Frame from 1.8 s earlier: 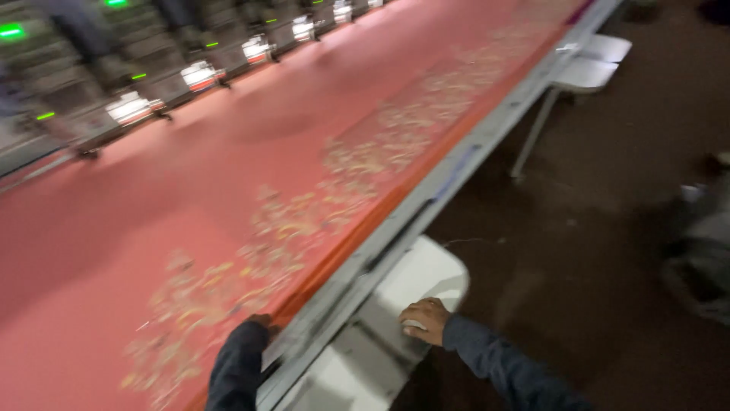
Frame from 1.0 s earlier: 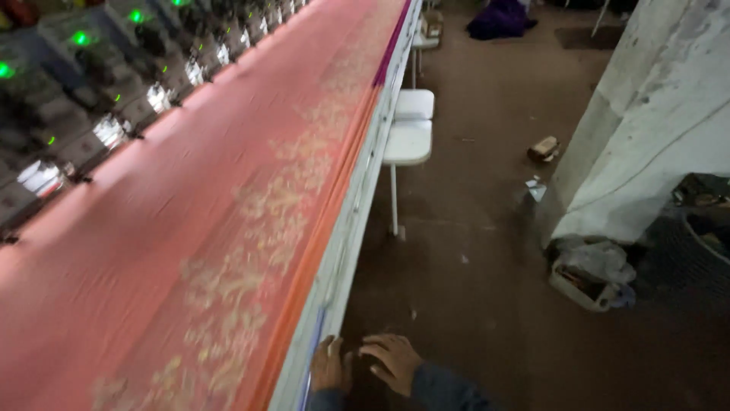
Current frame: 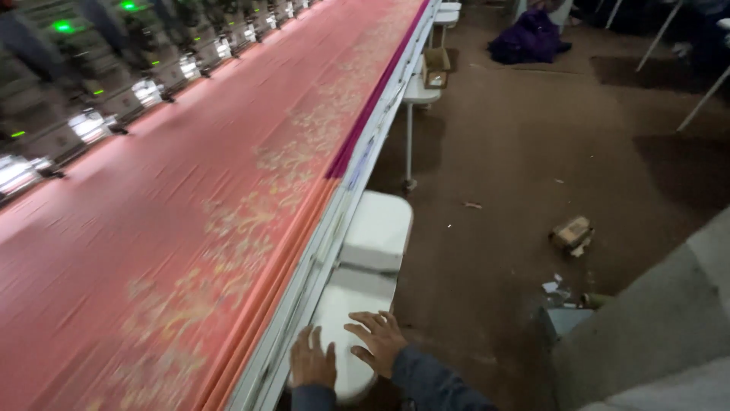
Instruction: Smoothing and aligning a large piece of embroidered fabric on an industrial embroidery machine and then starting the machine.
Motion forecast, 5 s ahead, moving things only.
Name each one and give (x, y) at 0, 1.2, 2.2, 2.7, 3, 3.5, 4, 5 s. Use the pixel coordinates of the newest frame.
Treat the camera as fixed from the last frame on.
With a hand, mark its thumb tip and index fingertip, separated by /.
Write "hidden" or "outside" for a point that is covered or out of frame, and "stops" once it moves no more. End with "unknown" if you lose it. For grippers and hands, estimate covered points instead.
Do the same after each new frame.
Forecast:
pink embroidered fabric with magenta border: (228, 183) (228, 183) (228, 183) (228, 183) (218, 109) (218, 115) (218, 112) (225, 110)
long grey fabric clamp bar: hidden hidden hidden hidden hidden (296, 101) (273, 100) (286, 115)
left hand: (332, 341)/(317, 326) (433, 253)/(428, 235) (348, 172)/(341, 167) (298, 139)/(293, 137) (288, 138)/(284, 138) (283, 135)/(277, 137) (277, 132)/(271, 131) (302, 127)/(300, 134)
right hand: (349, 350)/(344, 325) (440, 248)/(432, 231) (349, 163)/(342, 156) (311, 136)/(298, 131) (295, 127)/(293, 127) (297, 99)/(294, 101) (272, 103)/(269, 103) (279, 116)/(271, 114)

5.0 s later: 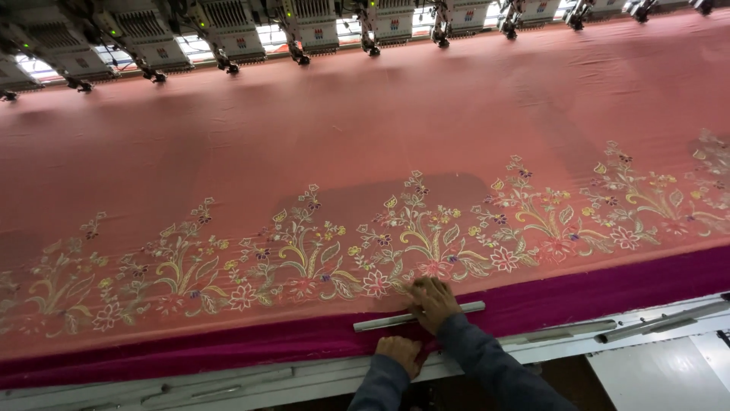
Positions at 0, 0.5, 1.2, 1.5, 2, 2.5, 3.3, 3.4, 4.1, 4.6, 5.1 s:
pink embroidered fabric with magenta border: (376, 200) (373, 180) (374, 152) (373, 158) (366, 158) (374, 163) (364, 178) (367, 182) (454, 158) stops
left hand: (429, 355)/(416, 353) (419, 341)/(414, 339) (391, 255)/(371, 234) (390, 254)/(375, 233) (387, 257)/(375, 235) (386, 258)/(379, 242) (376, 287)/(365, 269) (378, 290)/(360, 270) (525, 333)/(521, 321) outside outside
right hand: (408, 302)/(403, 284) (383, 284)/(386, 250) (390, 264)/(386, 232) (387, 255)/(387, 229) (381, 261)/(380, 230) (383, 267)/(383, 237) (380, 293)/(386, 267) (384, 299)/(389, 273) (536, 363)/(528, 337) outside outside

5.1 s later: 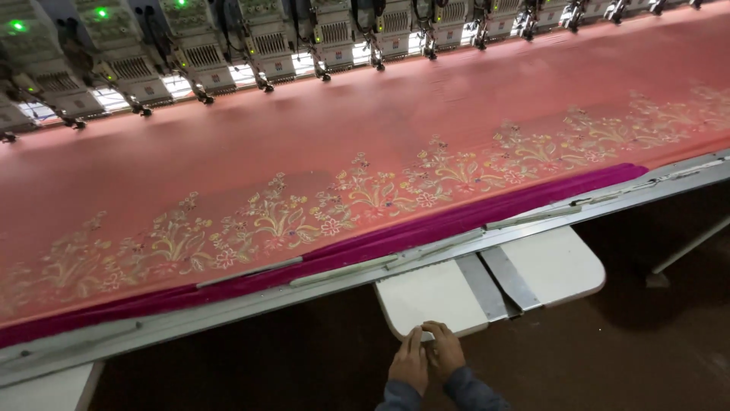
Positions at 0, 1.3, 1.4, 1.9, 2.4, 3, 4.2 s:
left hand: (423, 348)/(420, 326) (539, 321)/(536, 301) (535, 318)/(533, 298) (527, 310)/(522, 295) (565, 293)/(557, 277) (605, 295)/(597, 278) (641, 392)/(639, 373)
right hand: (431, 348)/(420, 325) (544, 313)/(538, 301) (540, 315)/(531, 297) (534, 307)/(525, 296) (583, 291)/(584, 280) (619, 294)/(611, 281) (639, 386)/(632, 365)

